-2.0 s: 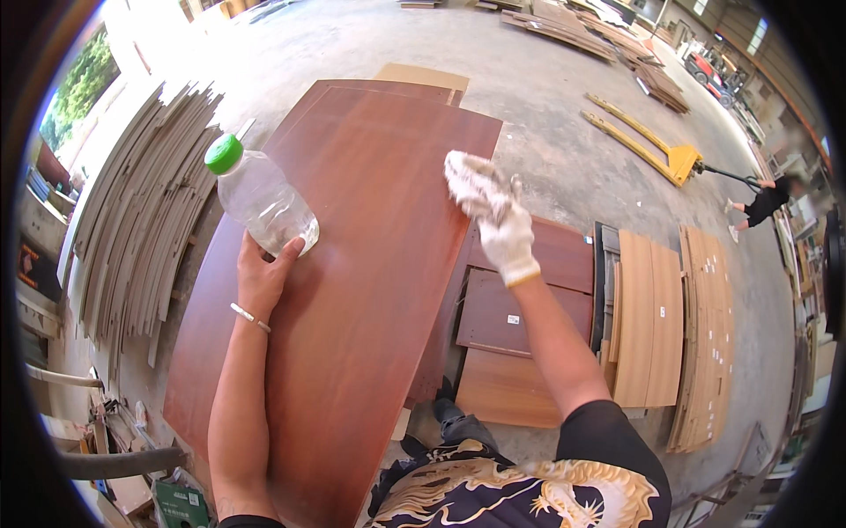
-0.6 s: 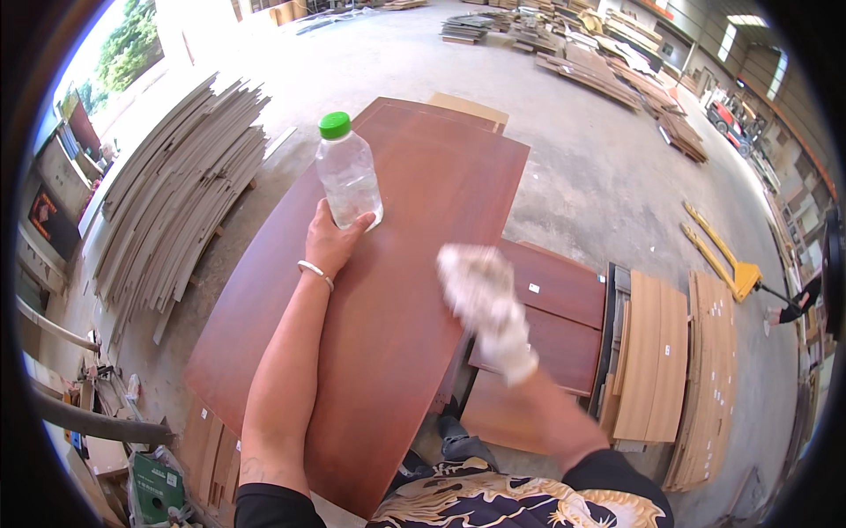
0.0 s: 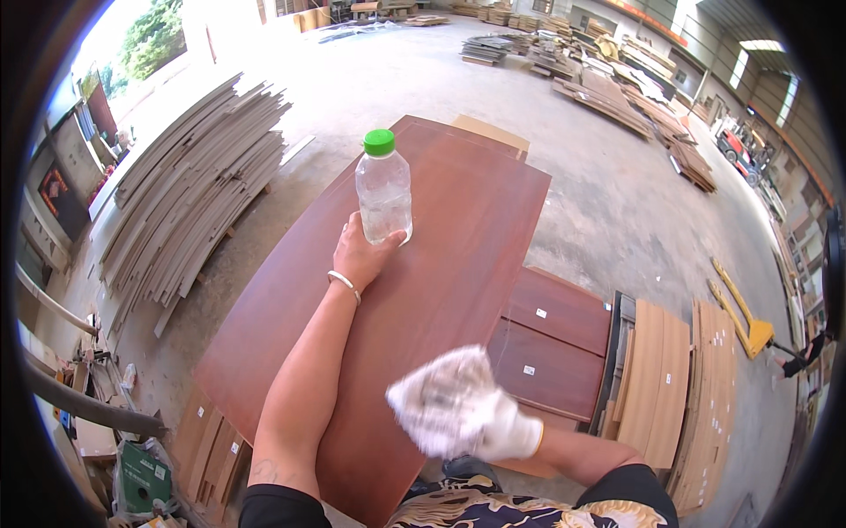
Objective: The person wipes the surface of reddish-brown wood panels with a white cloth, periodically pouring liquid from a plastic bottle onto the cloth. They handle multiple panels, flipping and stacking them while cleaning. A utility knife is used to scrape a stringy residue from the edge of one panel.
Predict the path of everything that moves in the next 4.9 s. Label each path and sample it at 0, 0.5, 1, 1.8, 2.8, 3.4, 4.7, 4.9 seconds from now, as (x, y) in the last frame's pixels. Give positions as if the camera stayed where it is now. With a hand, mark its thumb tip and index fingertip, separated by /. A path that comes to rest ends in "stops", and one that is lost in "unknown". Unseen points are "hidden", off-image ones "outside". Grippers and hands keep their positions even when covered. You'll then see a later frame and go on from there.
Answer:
white cloth: (440, 400) (443, 394) (450, 396) (451, 404) (537, 194) (420, 441) (419, 384) (460, 352)
large reddish-brown wood panel: (394, 284) (394, 284) (394, 284) (394, 284) (394, 284) (394, 284) (361, 315) (366, 316)
left hand: (401, 232)/(370, 215) (399, 233)/(370, 214) (399, 229)/(372, 211) (387, 218)/(357, 200) (401, 233)/(371, 215) (401, 228)/(364, 200) (304, 470)/(355, 447) (310, 468)/(359, 445)
right hand: (450, 401)/(435, 389) (455, 397)/(435, 379) (458, 420)/(437, 398) (445, 430)/(434, 409) (539, 212)/(538, 203) (418, 469)/(400, 438) (434, 404)/(411, 384) (454, 391)/(447, 364)

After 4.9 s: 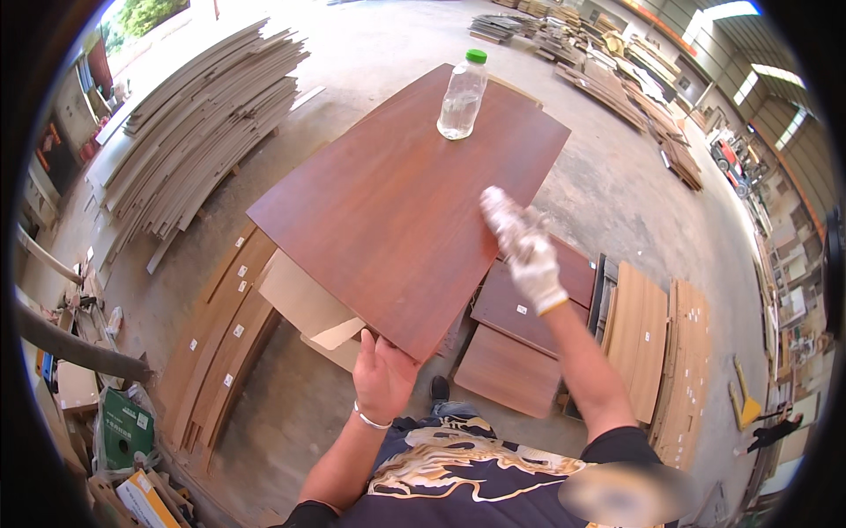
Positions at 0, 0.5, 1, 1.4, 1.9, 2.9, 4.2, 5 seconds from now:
white cloth: (504, 218) (473, 264) (504, 213) (526, 184) (523, 206) (590, 187) (327, 292) (351, 310)
large reddish-brown wood panel: (418, 195) (425, 196) (432, 190) (437, 191) (438, 192) (428, 212) (435, 192) (430, 187)
left hand: (360, 329)/(406, 309) (363, 336)/(408, 314) (409, 349)/(402, 326) (409, 352)/(401, 332) (411, 353)/(406, 328) (366, 356)/(405, 321) (360, 322)/(390, 296) (345, 321)/(385, 309)
right hand: (498, 250)/(490, 231) (469, 288)/(457, 258) (493, 231)/(486, 212) (528, 202)/(513, 187) (515, 229)/(501, 205) (574, 242)/(562, 200) (342, 317)/(309, 301) (367, 346)/(343, 312)

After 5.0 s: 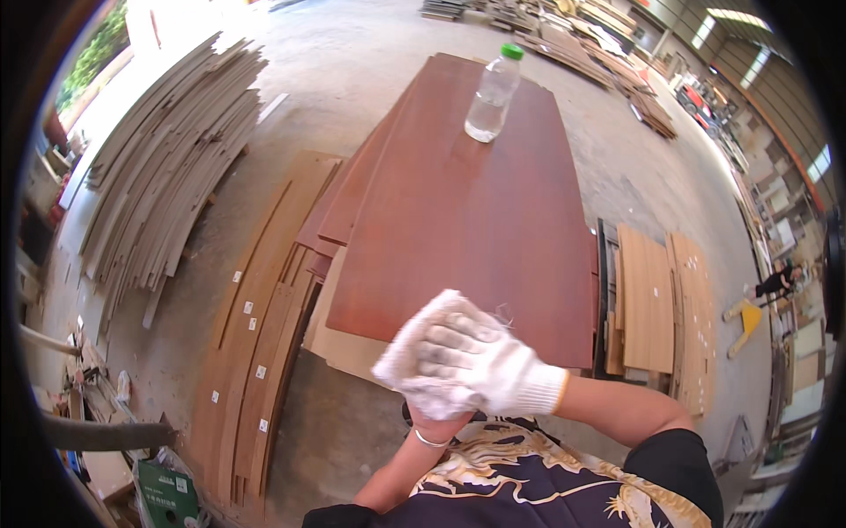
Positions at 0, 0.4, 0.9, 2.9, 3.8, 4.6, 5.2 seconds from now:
white cloth: (431, 354) (440, 346) (455, 347) (430, 361) (567, 349) (530, 348) (406, 365)
large reddish-brown wood panel: (469, 198) (482, 200) (501, 207) (485, 208) (489, 226) (486, 220) (470, 195)
left hand: (415, 361)/(454, 339) (378, 358)/(423, 327) (388, 344)/(433, 326) (313, 356)/(333, 323) (365, 331)/(391, 331) (363, 333)/(389, 333) (354, 321)/(403, 323)
right hand: (457, 386)/(423, 359) (454, 383)/(442, 340) (455, 389)/(454, 345) (428, 401)/(415, 355) (536, 356)/(550, 326) (524, 359)/(529, 337) (408, 407)/(393, 361)

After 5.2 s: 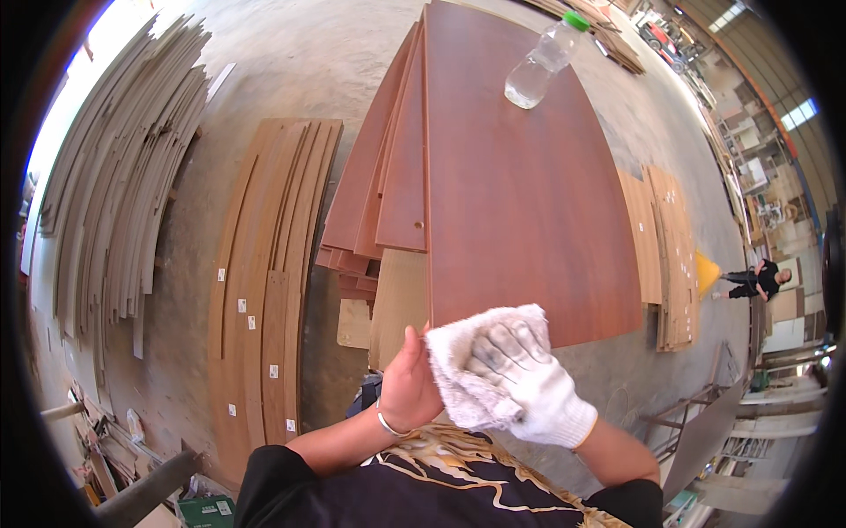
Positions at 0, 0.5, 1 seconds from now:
white cloth: (482, 363) (420, 233) (423, 194)
large reddish-brown wood panel: (522, 172) (510, 152) (516, 152)
left hand: (412, 327)/(464, 317) (423, 327)/(457, 297) (435, 338)/(448, 302)
right hand: (494, 403)/(470, 363) (421, 274)/(387, 226) (413, 231)/(390, 183)

